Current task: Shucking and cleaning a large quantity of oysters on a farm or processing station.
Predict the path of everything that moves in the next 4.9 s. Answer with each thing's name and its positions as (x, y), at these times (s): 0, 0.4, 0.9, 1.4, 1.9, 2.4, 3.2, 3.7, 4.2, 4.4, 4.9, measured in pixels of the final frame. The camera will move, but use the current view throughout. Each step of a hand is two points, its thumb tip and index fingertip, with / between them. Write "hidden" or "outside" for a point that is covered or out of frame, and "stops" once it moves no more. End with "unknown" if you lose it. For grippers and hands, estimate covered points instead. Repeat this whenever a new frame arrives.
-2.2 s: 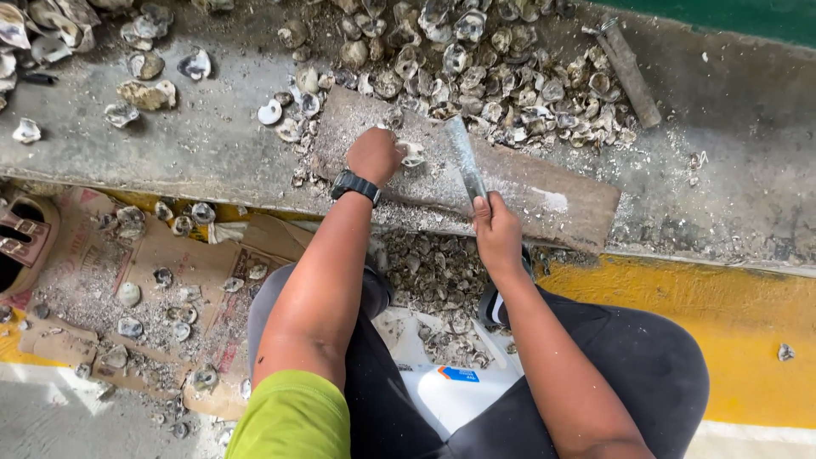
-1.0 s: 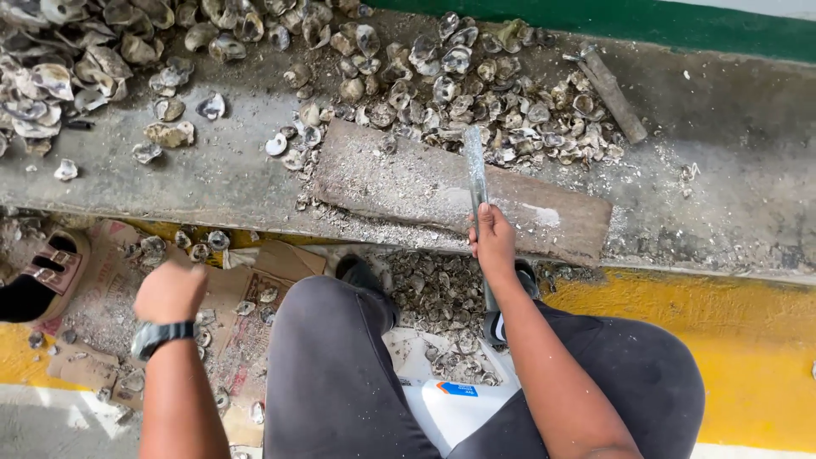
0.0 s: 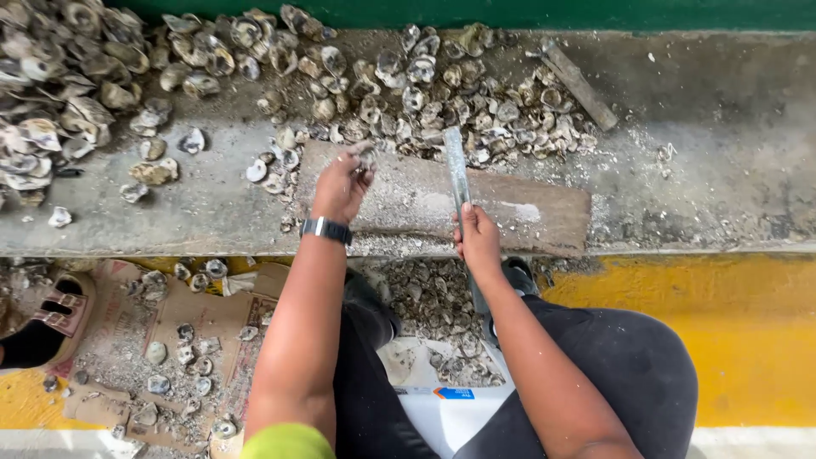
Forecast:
metal pipe pick with a spike: (465, 214) (461, 218) (449, 220) (438, 226) (432, 229) (435, 221) (452, 218) (449, 218) (447, 222) (453, 229) (458, 235)
small dark gray oyster shell: (362, 154) (363, 171) (374, 173) (375, 178) (374, 175) (374, 176) (371, 162) stops
left hand: (354, 160)/(362, 145) (363, 176)/(366, 163) (374, 182)/(377, 171) (373, 182)/(369, 180) (369, 184)/(371, 180) (369, 184)/(371, 182) (370, 169)/(371, 157) (374, 169)/(375, 156) stops
right hand: (466, 203)/(454, 220) (461, 207)/(452, 223) (450, 212)/(446, 229) (435, 224)/(445, 236) (429, 233)/(445, 241) (431, 229)/(444, 234) (452, 215)/(447, 232) (450, 215)/(445, 232) (446, 219)/(446, 235) (448, 219)/(446, 236) (449, 221)/(452, 230)

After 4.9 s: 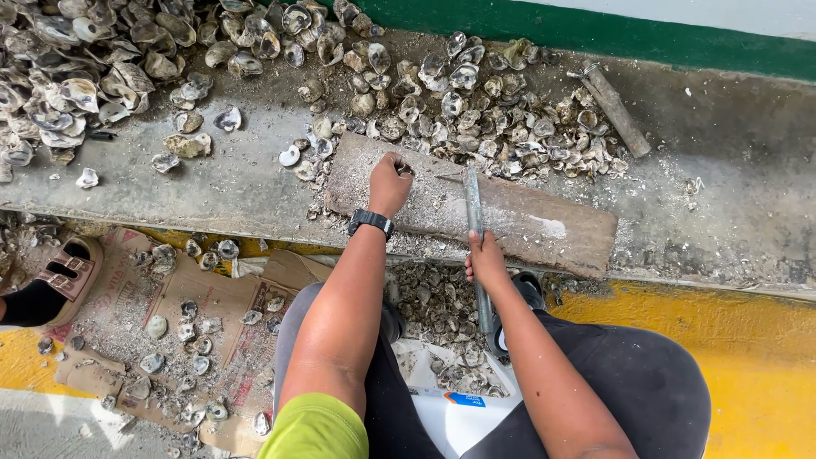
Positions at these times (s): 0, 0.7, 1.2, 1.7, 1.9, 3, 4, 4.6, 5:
metal pipe pick with a spike: (478, 247) (474, 251) (469, 251) (471, 241) (467, 236) (467, 249) (457, 232) stops
small dark gray oyster shell: (402, 167) (236, 228) hidden hidden hidden hidden hidden hidden hidden
left hand: (408, 174)/(403, 166) (248, 222)/(248, 222) (244, 246)/(223, 239) (461, 94)/(470, 66) (464, 94)/(472, 69) (390, 206)/(388, 182) (387, 187)/(379, 184) (398, 185)/(389, 185) (403, 188)/(389, 188)
right hand: (471, 233)/(472, 242) (464, 231)/(468, 243) (461, 228)/(465, 243) (467, 231)/(474, 242) (465, 232)/(477, 242) (453, 237)/(460, 245) (457, 235)/(461, 236) (452, 242)/(462, 240) (451, 242)/(461, 243)

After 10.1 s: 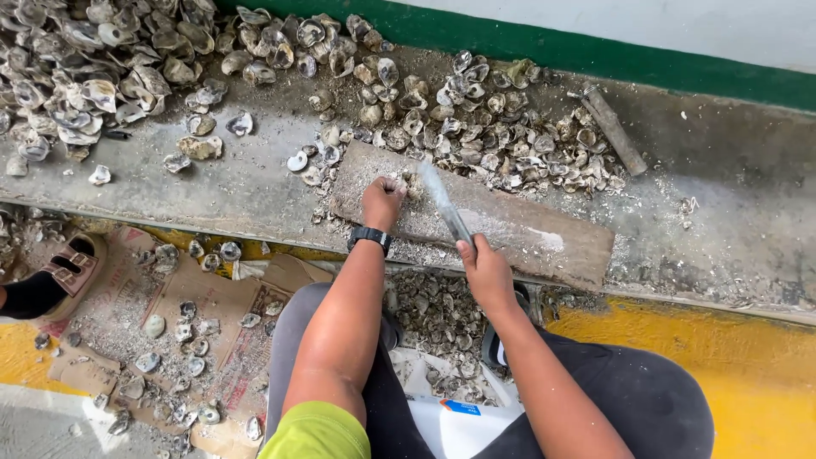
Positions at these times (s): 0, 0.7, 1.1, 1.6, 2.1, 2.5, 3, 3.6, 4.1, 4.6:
metal pipe pick with a spike: (460, 233) (453, 233) (453, 236) (456, 238) (467, 226) (467, 224) (458, 243) (479, 259) (466, 230) (457, 234)
right hand: (459, 243)/(469, 251) (462, 243)/(468, 247) (454, 240)/(459, 251) (456, 246)/(467, 254) (465, 248)/(474, 244) (465, 250)/(477, 245) (458, 245)/(469, 255) (479, 237)/(472, 262) (468, 236)/(468, 249) (470, 251)/(469, 249)

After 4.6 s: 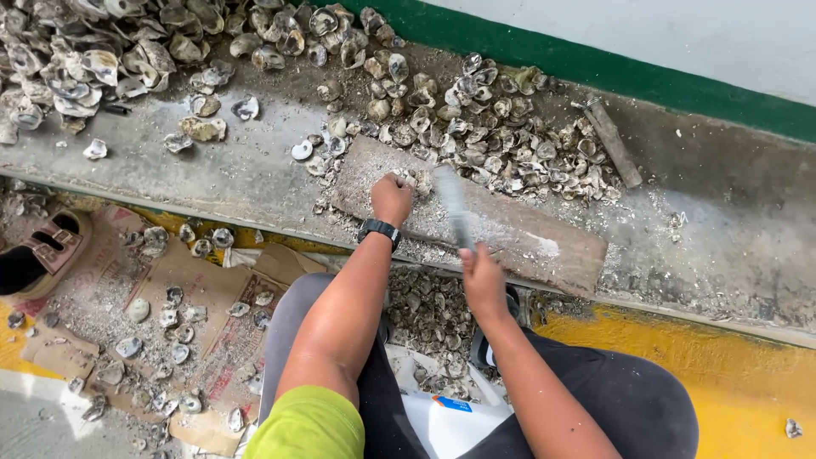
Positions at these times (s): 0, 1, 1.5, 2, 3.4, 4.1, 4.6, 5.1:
metal pipe pick with a spike: (463, 238) (490, 231) (495, 247) (495, 244) (465, 247) (468, 241) (485, 234) (477, 249)
rough cream and gray oyster shell: (414, 182) (418, 196) (418, 196) (418, 196) (419, 191) (428, 183) (431, 151) (434, 143)
left hand: (406, 186)/(403, 188) (410, 179)/(406, 174) (448, 180)/(433, 157) (404, 137)/(411, 130) (410, 190)/(408, 184) (422, 189)/(416, 179) (425, 157)/(424, 151) (426, 150)/(424, 141)
right hand: (476, 256)/(473, 254) (493, 236)/(480, 250) (502, 233)/(483, 249) (502, 235)/(484, 251) (465, 252)/(469, 266) (469, 250)/(475, 260) (487, 242)/(481, 252) (484, 246)/(473, 257)

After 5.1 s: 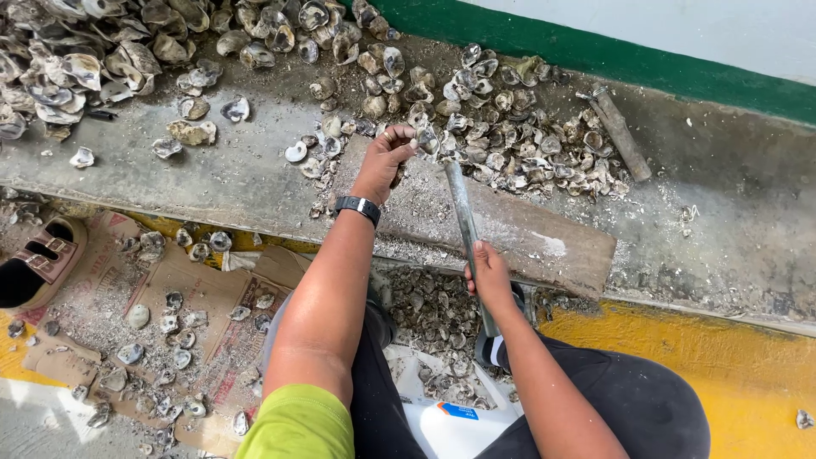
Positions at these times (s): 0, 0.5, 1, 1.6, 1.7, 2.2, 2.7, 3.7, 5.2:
metal pipe pick with a spike: (471, 246) (474, 249) (476, 250) (472, 243) (470, 242) (471, 233) (469, 232) (478, 237) (488, 244)
rough cream and gray oyster shell: (422, 138) (374, 140) (206, 259) hidden hidden hidden hidden hidden hidden
rough brownish oyster shell: hidden hidden hidden hidden hidden hidden (461, 86) (402, 191) (400, 193)
left hand: (415, 145)/(413, 135) (359, 123)/(372, 128) (187, 240)/(199, 250) (199, 312)/(205, 310) (250, 283)/(250, 270) (462, 112)/(454, 94) (465, 104)/(466, 82) (398, 197)/(406, 184) (393, 200)/(391, 185)
right hand: (477, 243)/(467, 254) (470, 241)/(468, 258) (470, 243)/(470, 261) (468, 230)/(468, 249) (464, 231)/(465, 251) (469, 232)/(477, 254) (465, 236)/(476, 252) (465, 251)/(468, 244) (485, 255)/(483, 253)

